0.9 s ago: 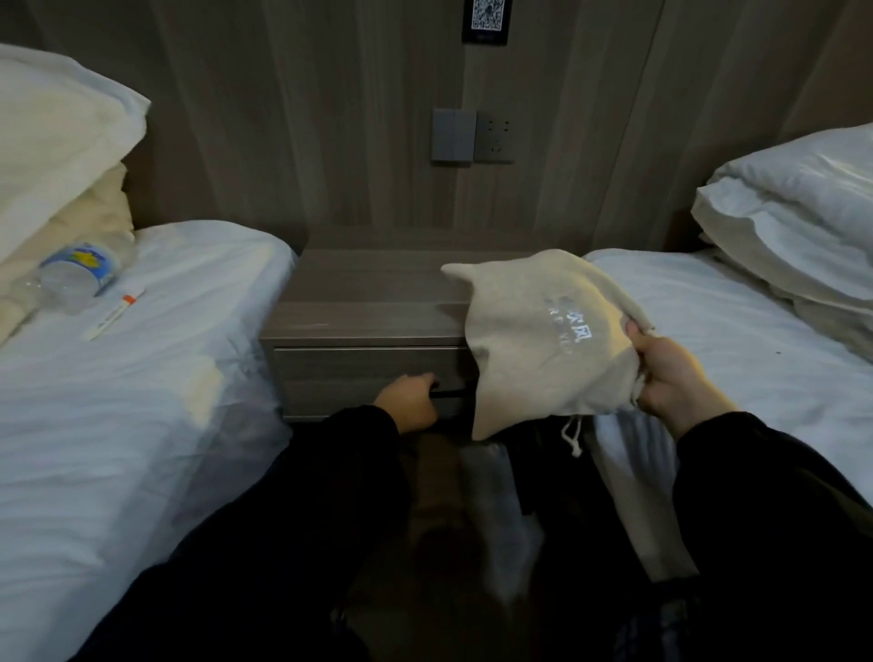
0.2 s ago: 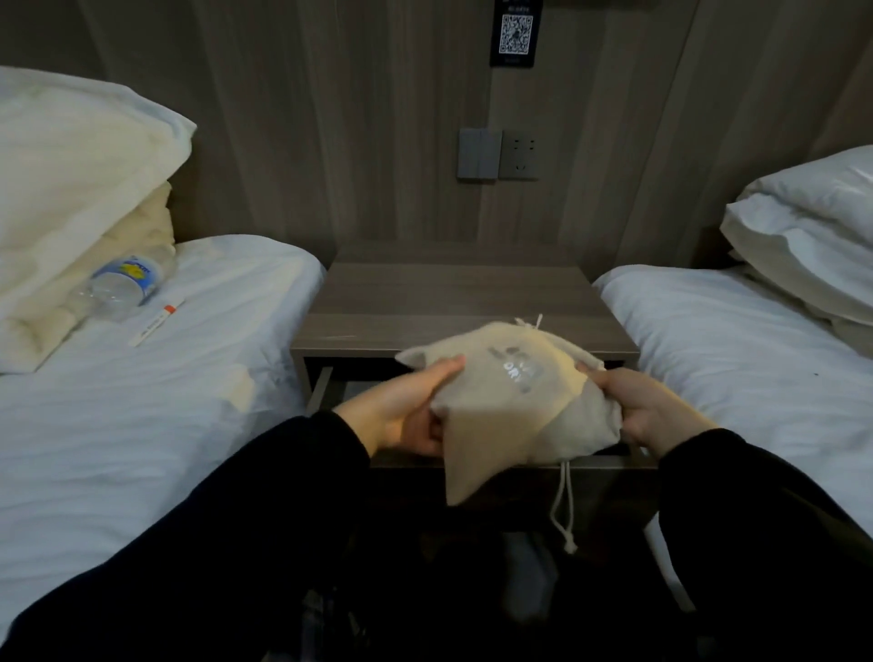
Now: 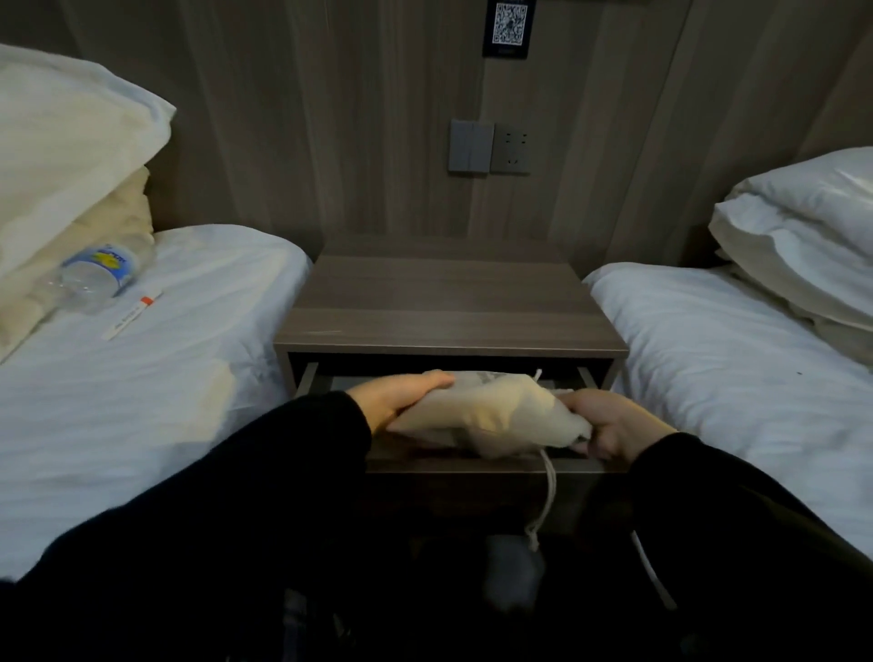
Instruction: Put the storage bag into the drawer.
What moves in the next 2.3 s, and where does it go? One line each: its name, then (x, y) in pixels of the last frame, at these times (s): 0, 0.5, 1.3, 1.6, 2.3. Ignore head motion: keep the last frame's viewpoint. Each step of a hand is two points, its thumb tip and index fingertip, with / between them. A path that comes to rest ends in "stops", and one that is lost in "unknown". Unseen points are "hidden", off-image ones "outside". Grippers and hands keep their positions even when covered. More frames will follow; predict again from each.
beige drawstring storage bag: (491, 414) (454, 406) (457, 396) (457, 396) hidden
wooden nightstand drawer: (480, 489) (480, 489) (476, 493) (473, 459) (466, 387)
left hand: (452, 375)/(454, 398) (427, 405)/(419, 398) (463, 500)/(473, 476) (467, 454)/(461, 433) (455, 368)/(450, 319)
right hand: (547, 408)/(529, 405) (511, 408)/(495, 395) (500, 472)/(495, 466) (506, 456)/(507, 447) (486, 376)/(489, 325)

